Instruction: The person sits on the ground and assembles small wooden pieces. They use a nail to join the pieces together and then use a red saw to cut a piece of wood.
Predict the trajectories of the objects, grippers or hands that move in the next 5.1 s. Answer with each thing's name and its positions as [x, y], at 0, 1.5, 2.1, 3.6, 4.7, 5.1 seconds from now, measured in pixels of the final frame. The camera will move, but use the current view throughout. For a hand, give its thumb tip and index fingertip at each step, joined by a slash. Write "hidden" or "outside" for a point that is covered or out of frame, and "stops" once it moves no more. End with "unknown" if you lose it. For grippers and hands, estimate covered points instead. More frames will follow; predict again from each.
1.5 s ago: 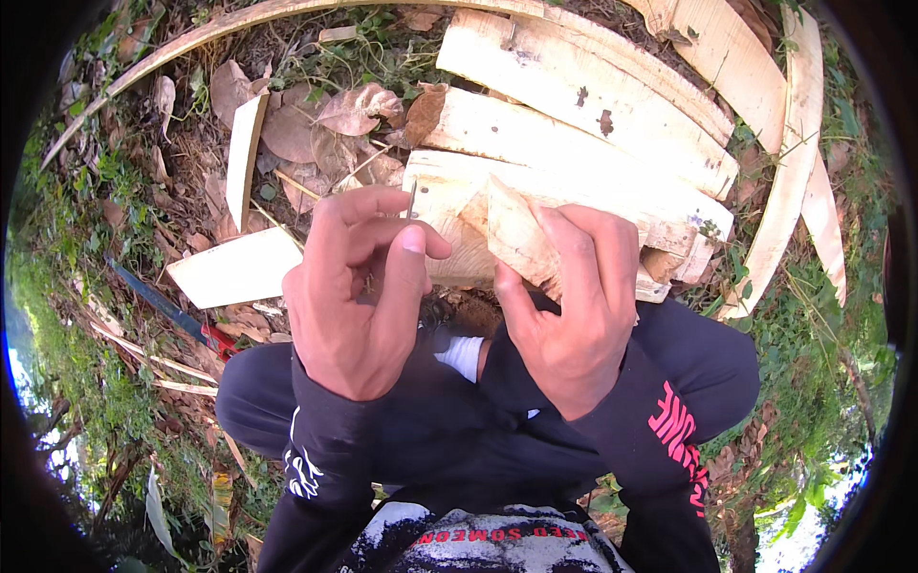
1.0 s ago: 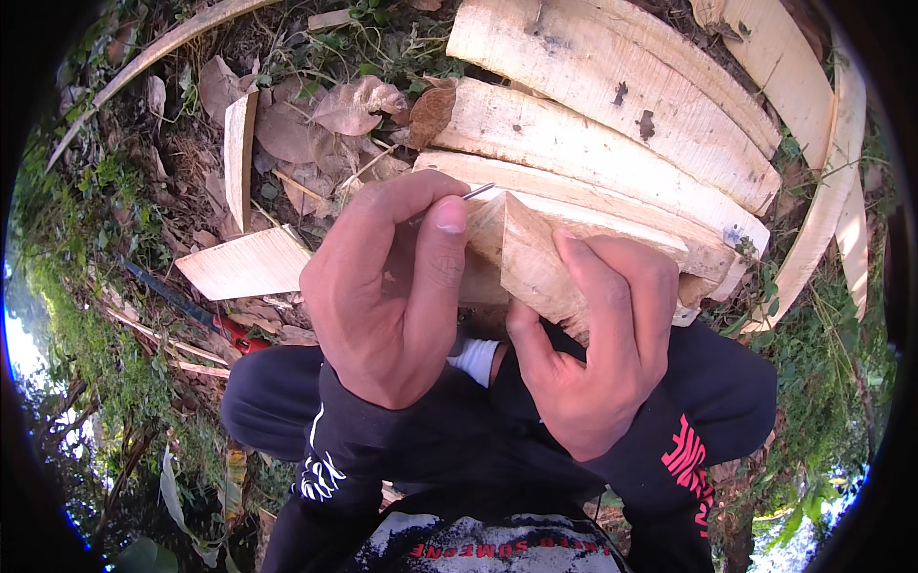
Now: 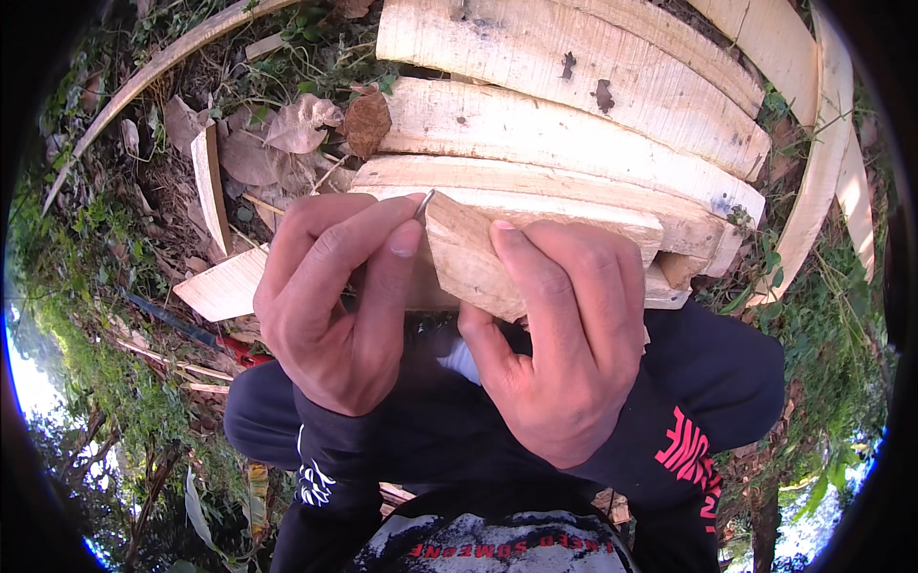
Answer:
short angle-cut wooden piece: [476, 261] [502, 259] [524, 253] [537, 253] [526, 240] [525, 237]
left hand: [406, 233]/[403, 204] [418, 242]/[406, 216] [436, 223]/[426, 207] [441, 221]/[434, 206] [278, 261]/[283, 242] [410, 219]/[396, 209]
right hand: [493, 300]/[504, 230] [505, 289]/[516, 223] [516, 270]/[518, 214] [520, 265]/[522, 203] [518, 255]/[525, 189] [516, 259]/[519, 191]

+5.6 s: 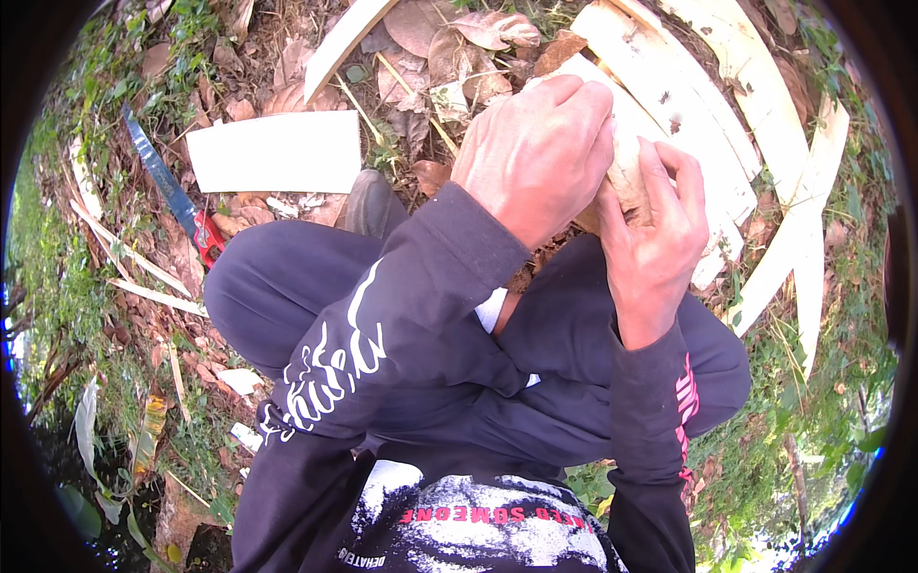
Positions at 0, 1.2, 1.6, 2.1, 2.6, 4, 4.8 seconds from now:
left hand: [599, 128]/[598, 113] [609, 127]/[602, 117] [606, 138]/[596, 128] [597, 169]/[587, 158] [594, 122]/[589, 110] [593, 121]/[584, 109] [594, 170]/[580, 159]

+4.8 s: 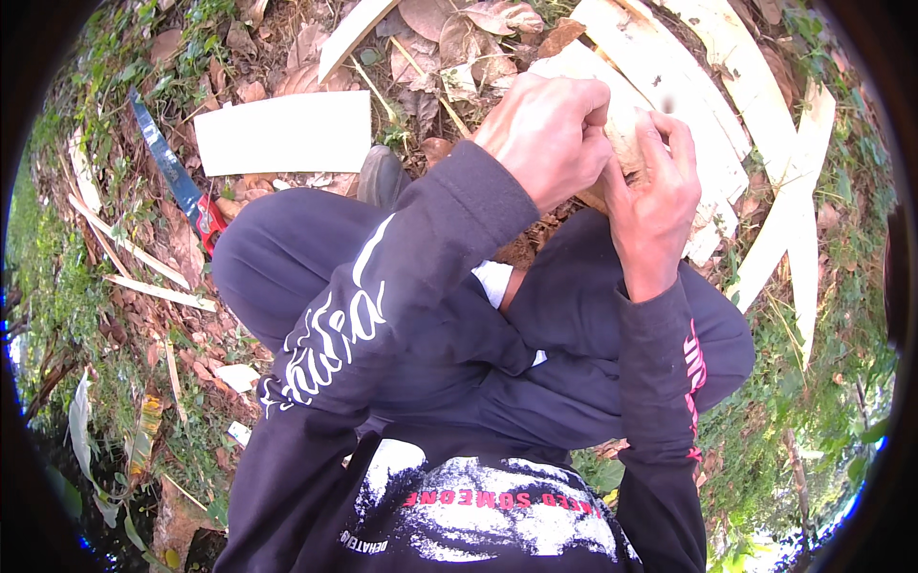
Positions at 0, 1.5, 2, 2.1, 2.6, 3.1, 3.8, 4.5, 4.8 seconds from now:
short angle-cut wooden piece: [625, 146] [736, 203] [569, 285] [540, 274] [523, 243] [547, 198] [379, 21] stops
left hand: [595, 139]/[582, 129] [493, 7]/[488, 4] [643, 139]/[647, 128] [691, 170]/[694, 158] [517, 157]/[515, 140] [530, 297]/[529, 286] [226, 158]/[225, 115] [264, 210]/[246, 212] [254, 204]/[237, 206]
right hand: [606, 152]/[637, 110] [782, 184]/[759, 165] [599, 294]/[587, 274] [564, 282]/[555, 268] [567, 263]/[559, 252] [592, 256]/[578, 230] [570, 256]/[560, 237] [562, 250]/[556, 231] [564, 244]/[556, 226]

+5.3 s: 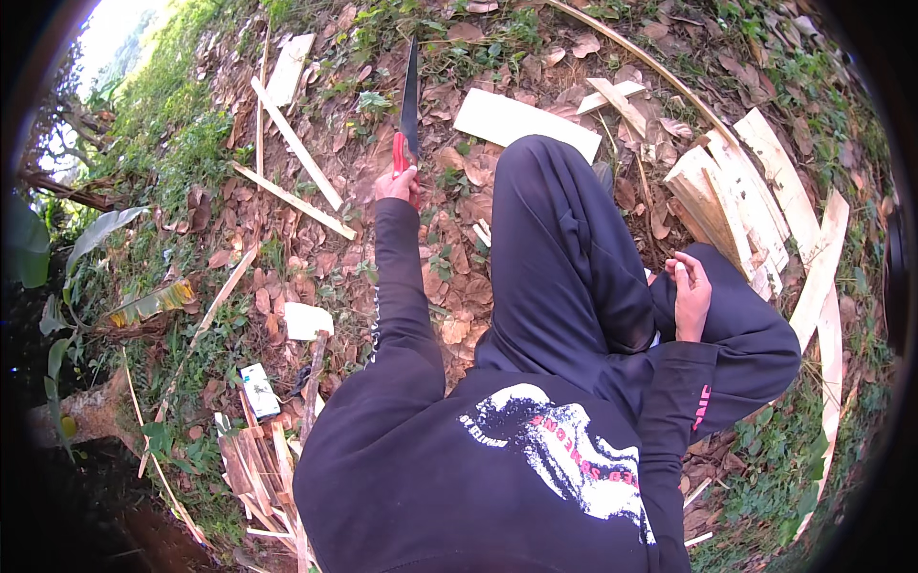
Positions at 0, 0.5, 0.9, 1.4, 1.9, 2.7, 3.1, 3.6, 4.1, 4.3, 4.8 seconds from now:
hand saw with red handle and blue blade: [407, 117] [217, 141] [455, 83] [723, 156] [750, 176] [759, 184] stops
longer pointed wooden strip: [732, 222] [732, 222] [732, 222] [717, 212] stops
left hand: [411, 166]/[412, 178] [245, 196]/[309, 186] [401, 147]/[462, 197] [649, 198]/[640, 243] [672, 210]/[659, 250] [681, 210]/[666, 249] stops
right hand: [678, 265]/[674, 254] [676, 264]/[672, 254] [694, 253]/[693, 243] [727, 180]/[724, 189] [726, 174]/[715, 194] [729, 170]/[714, 189] stops

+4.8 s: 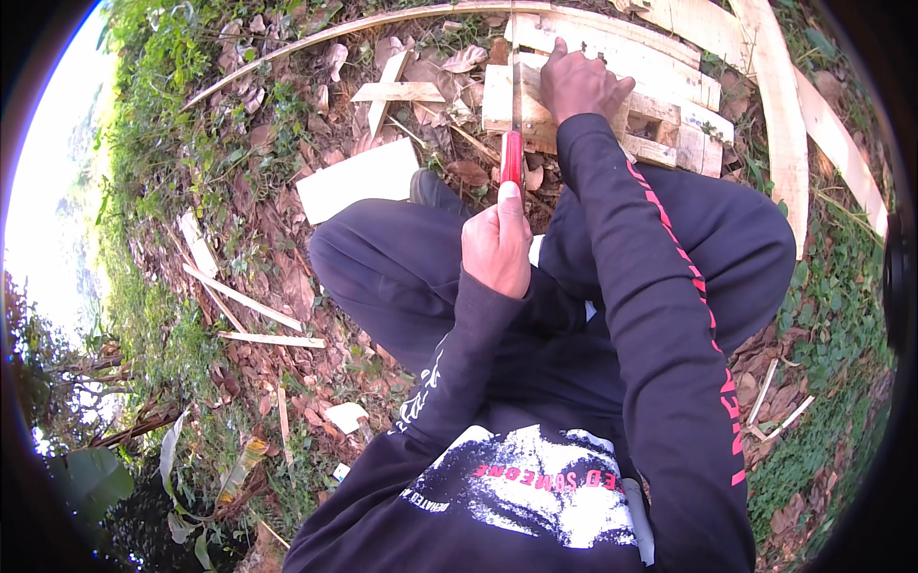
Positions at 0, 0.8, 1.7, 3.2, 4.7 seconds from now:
hand saw with red handle and blue blade: [515, 112] [520, 93] [520, 115] [506, 117] [500, 142]
longer pointed wooden strip: [579, 110] [573, 99] [578, 100] [561, 101] [557, 105]
left hand: [504, 185]/[515, 237] [523, 159]/[536, 205] [524, 186]/[529, 224] [528, 234]/[517, 229] [497, 231]/[508, 252]
right hand: [560, 43]/[566, 73] [560, 37]/[577, 70] [563, 37]/[583, 69] [550, 143]/[555, 58] [537, 135]/[554, 69]

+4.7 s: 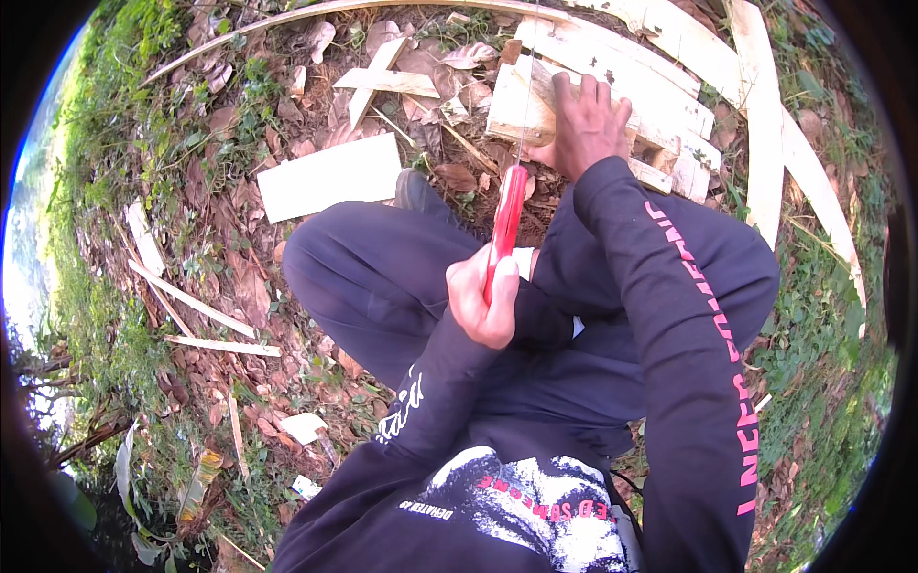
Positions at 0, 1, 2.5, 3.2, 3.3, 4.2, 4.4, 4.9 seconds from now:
hand saw with red handle and blue blade: [519, 150] [526, 87] [524, 129] [508, 108] [507, 110] [518, 125] stops
left hand: [511, 245]/[514, 267] [522, 195]/[524, 224] [520, 238]/[520, 267] [483, 219]/[485, 248] [482, 219]/[486, 248] [505, 238]/[503, 251] [508, 241]/[506, 251] [515, 244]/[503, 259]
right hand: [534, 142]/[564, 79] [537, 143]/[563, 78] [539, 143]/[569, 77] [750, 197]/[740, 199] [763, 213]/[752, 226] [572, 63]/[576, 90] [589, 61]/[593, 74] [683, 78]/[664, 96]

